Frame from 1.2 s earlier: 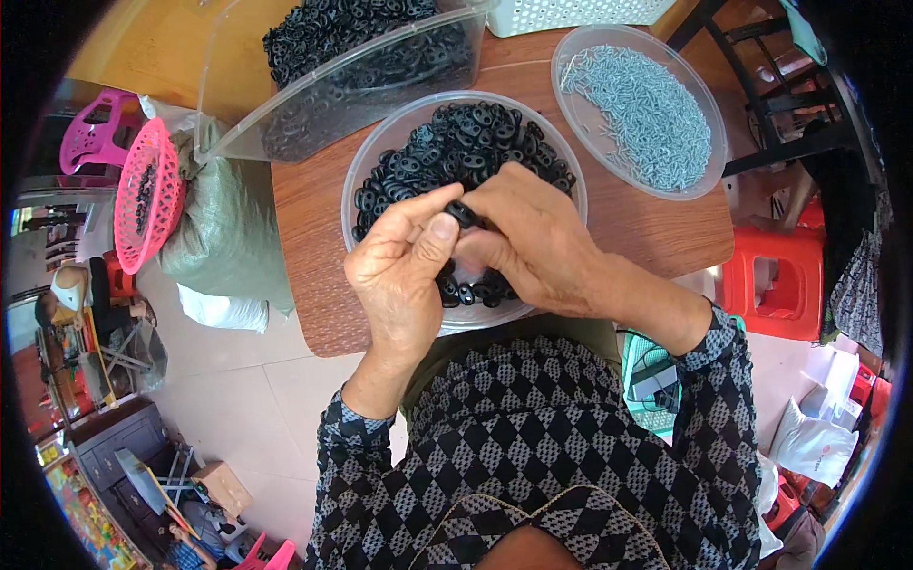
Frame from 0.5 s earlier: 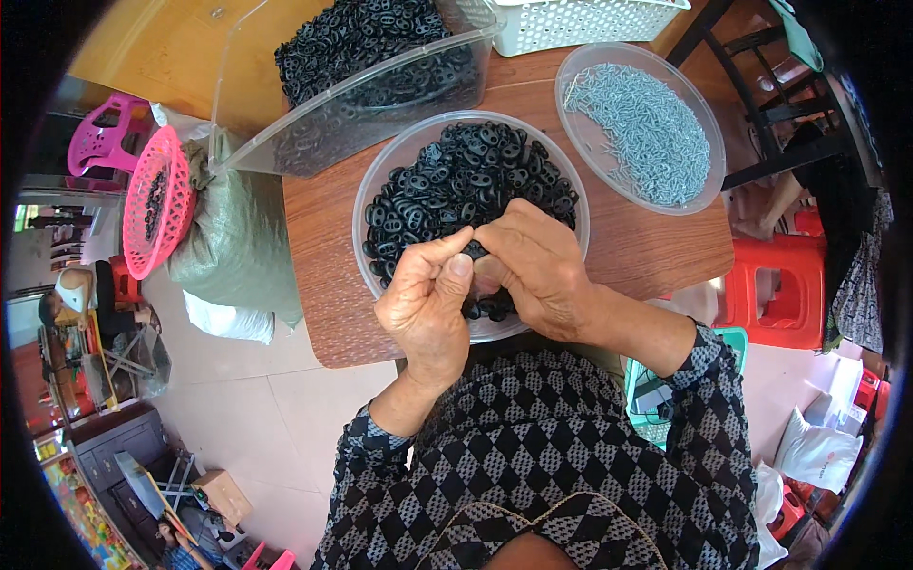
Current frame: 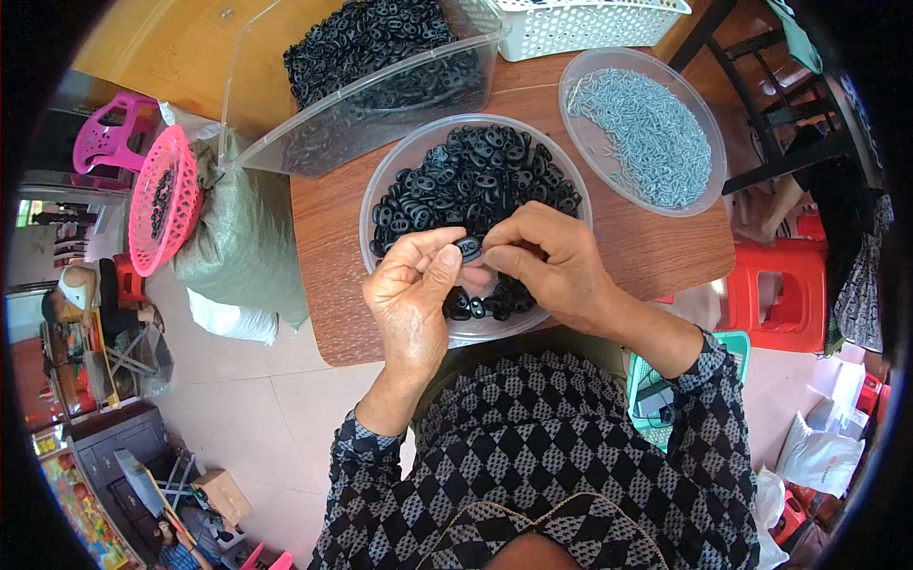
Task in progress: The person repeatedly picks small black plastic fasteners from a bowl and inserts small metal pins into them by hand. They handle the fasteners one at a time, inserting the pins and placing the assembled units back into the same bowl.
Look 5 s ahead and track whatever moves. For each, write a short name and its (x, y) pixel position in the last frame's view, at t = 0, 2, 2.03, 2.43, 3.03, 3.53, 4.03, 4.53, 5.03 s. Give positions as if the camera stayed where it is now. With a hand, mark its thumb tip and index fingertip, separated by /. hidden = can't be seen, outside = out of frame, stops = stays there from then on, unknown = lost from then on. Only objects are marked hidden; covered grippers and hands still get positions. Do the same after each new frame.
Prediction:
left hand: (457, 248)/(461, 236) (494, 279)/(499, 255) (493, 277)/(495, 254) (472, 271)/(462, 250) (441, 259)/(440, 242) (487, 268)/(494, 256) (474, 265)/(477, 245) (458, 225)/(452, 187) (430, 255)/(433, 230)
right hand: (495, 257)/(497, 250) (566, 167)/(551, 159) (564, 175)/(550, 168) (500, 274)/(485, 253) (500, 274)/(501, 258) (548, 256)/(549, 243) (536, 255)/(529, 241) (481, 239)/(469, 232) (530, 213)/(534, 206)

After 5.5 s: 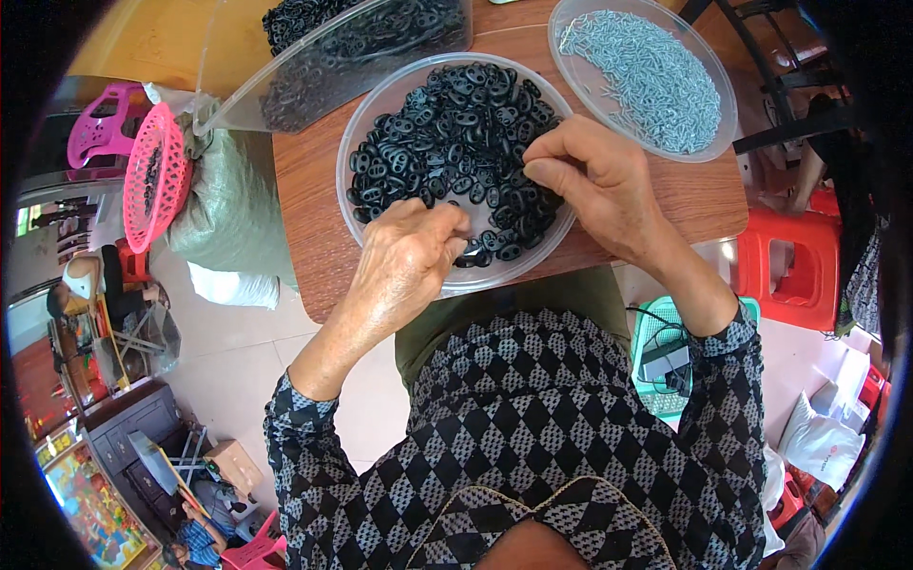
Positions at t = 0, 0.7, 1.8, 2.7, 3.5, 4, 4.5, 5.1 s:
left hand: (454, 244)/(460, 232) (464, 239)/(473, 221) (463, 209)/(464, 194) (431, 196)/(450, 189) (448, 204)/(445, 181) (441, 196)/(447, 189) (443, 200)/(448, 193) (439, 206)/(443, 204)
right hand: (536, 170)/(540, 163) (519, 188)/(521, 184) (474, 196)/(479, 200) (471, 199)/(477, 202) (481, 182)/(478, 184) (466, 199)/(466, 206) (470, 201)/(472, 199) (464, 206)/(471, 204)

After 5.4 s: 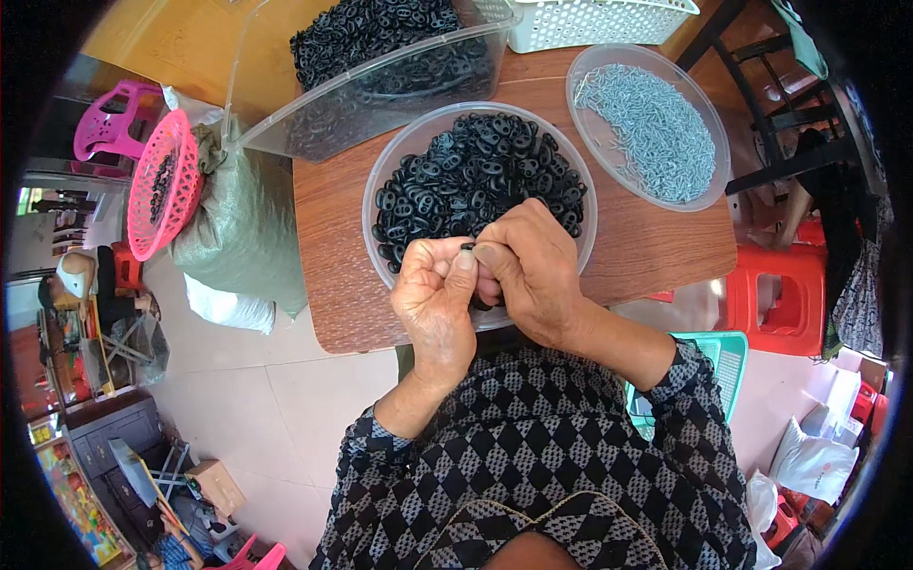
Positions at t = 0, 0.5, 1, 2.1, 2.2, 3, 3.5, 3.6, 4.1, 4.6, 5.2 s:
black oval plastic fastener: (466, 247) (466, 240) (468, 215) (454, 231) (454, 232) (455, 234) (455, 233) (456, 236) (455, 242) (459, 242) hidden
black oval plastic fastener: hidden hidden hidden hidden hidden hidden (485, 226) (483, 225) (475, 228) (471, 232) (468, 237)
left hand: (464, 248)/(467, 246) (464, 246)/(465, 237) (468, 219)/(473, 216) (446, 233)/(450, 226) (447, 234)/(451, 227) (451, 234)/(456, 229) (453, 238)/(451, 215) (453, 242)/(453, 221) (458, 246)/(452, 227) (465, 249)/(453, 227) (469, 245)/(464, 215)
right hand: (484, 248)/(490, 246) (486, 244)/(497, 249) (482, 235)/(500, 234) (548, 251)/(530, 235) (546, 251)/(531, 238) (525, 259)/(516, 251) (497, 233)/(482, 212) (494, 232)/(479, 212) (488, 232)/(477, 217) (486, 237)/(474, 224) (487, 250)/(484, 232)

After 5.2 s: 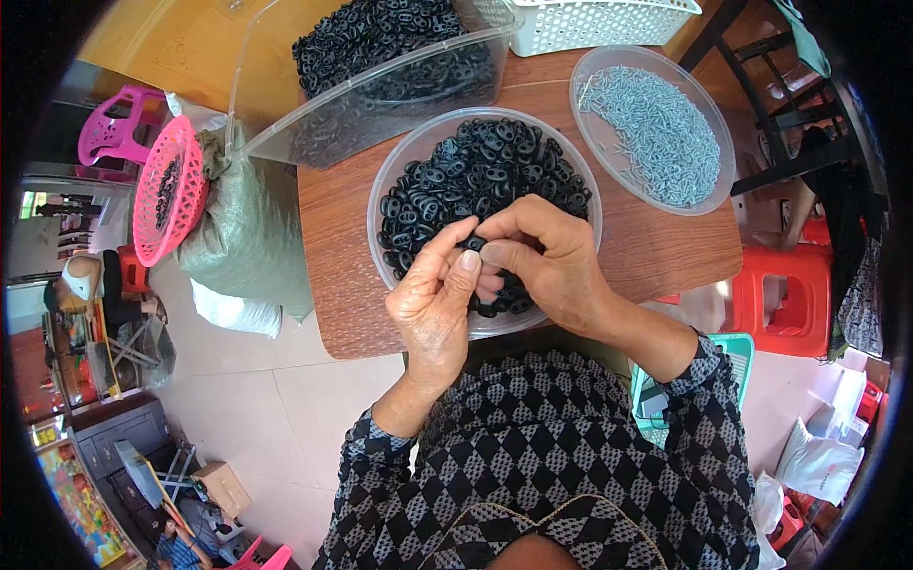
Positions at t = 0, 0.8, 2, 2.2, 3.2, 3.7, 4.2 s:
left hand: (473, 252)/(468, 222) (460, 249)/(460, 226) (469, 262)/(461, 228) (470, 262)/(462, 228) (477, 269)/(464, 232) (471, 258)/(469, 232) (446, 269)/(440, 254)
right hand: (491, 257)/(489, 239) (488, 265)/(489, 229) (486, 276)/(491, 233) (487, 278)/(491, 236) (490, 273)/(494, 235) (491, 268)/(493, 239) (612, 6)/(617, 5)

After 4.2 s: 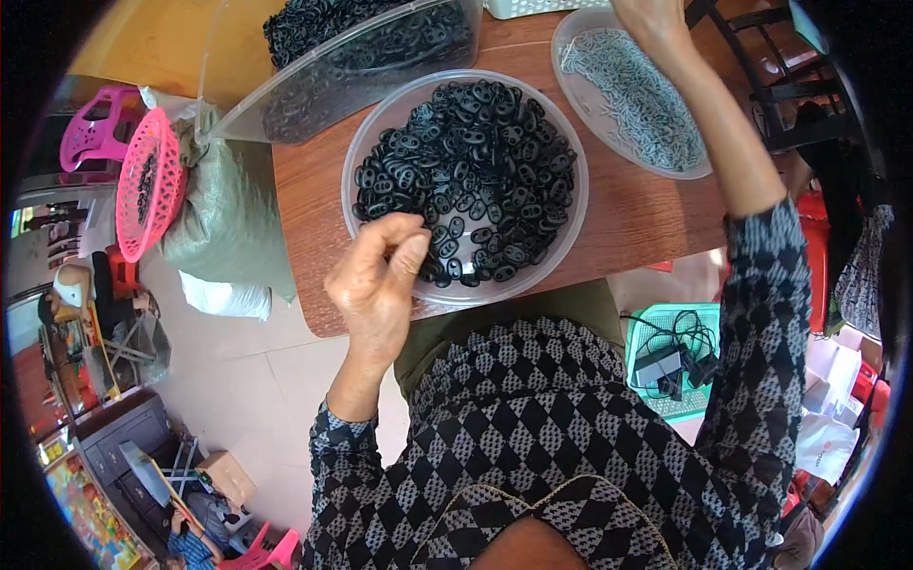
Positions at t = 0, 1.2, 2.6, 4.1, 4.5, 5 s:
black oval plastic fastener: hidden hidden hidden (482, 208) (471, 221) (492, 234)
left hand: (425, 235)/(418, 219) (474, 245)/(486, 221) (499, 248)/(519, 221) (474, 194)/(465, 171) (464, 209)/(449, 190) (485, 229)/(480, 204)
right hand: outside (595, 87)/(593, 73) (575, 130)/(572, 121) (494, 212)/(487, 194) (480, 223)/(471, 212) (508, 247)/(511, 239)

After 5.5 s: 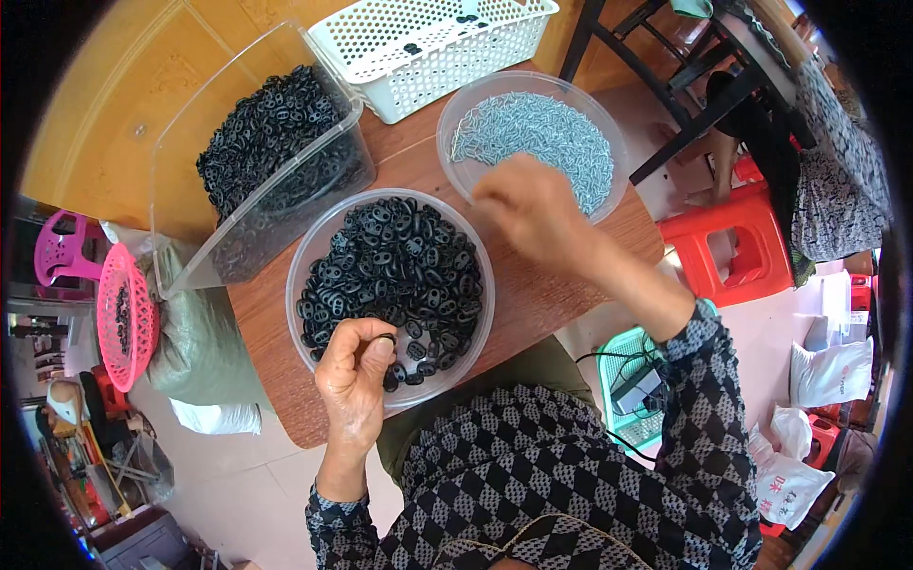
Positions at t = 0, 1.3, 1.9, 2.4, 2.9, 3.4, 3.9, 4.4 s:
black oval plastic fastener: (387, 339) (383, 326) (383, 329) (386, 329) (356, 317) (343, 325) stops
left hand: (390, 338)/(389, 332) (378, 324)/(382, 319) (384, 332)/(384, 318) (387, 335)/(386, 325) (360, 320)/(358, 314) (341, 326)/(340, 317) (341, 329)/(339, 318) (345, 327)/(338, 310)
right hand: (479, 208)/(482, 203) (417, 294)/(412, 283) (401, 323)/(390, 305) (395, 325)/(387, 313) (362, 308)/(351, 298) (410, 319)/(395, 322) (389, 320)/(383, 316) (368, 309)/(366, 316)

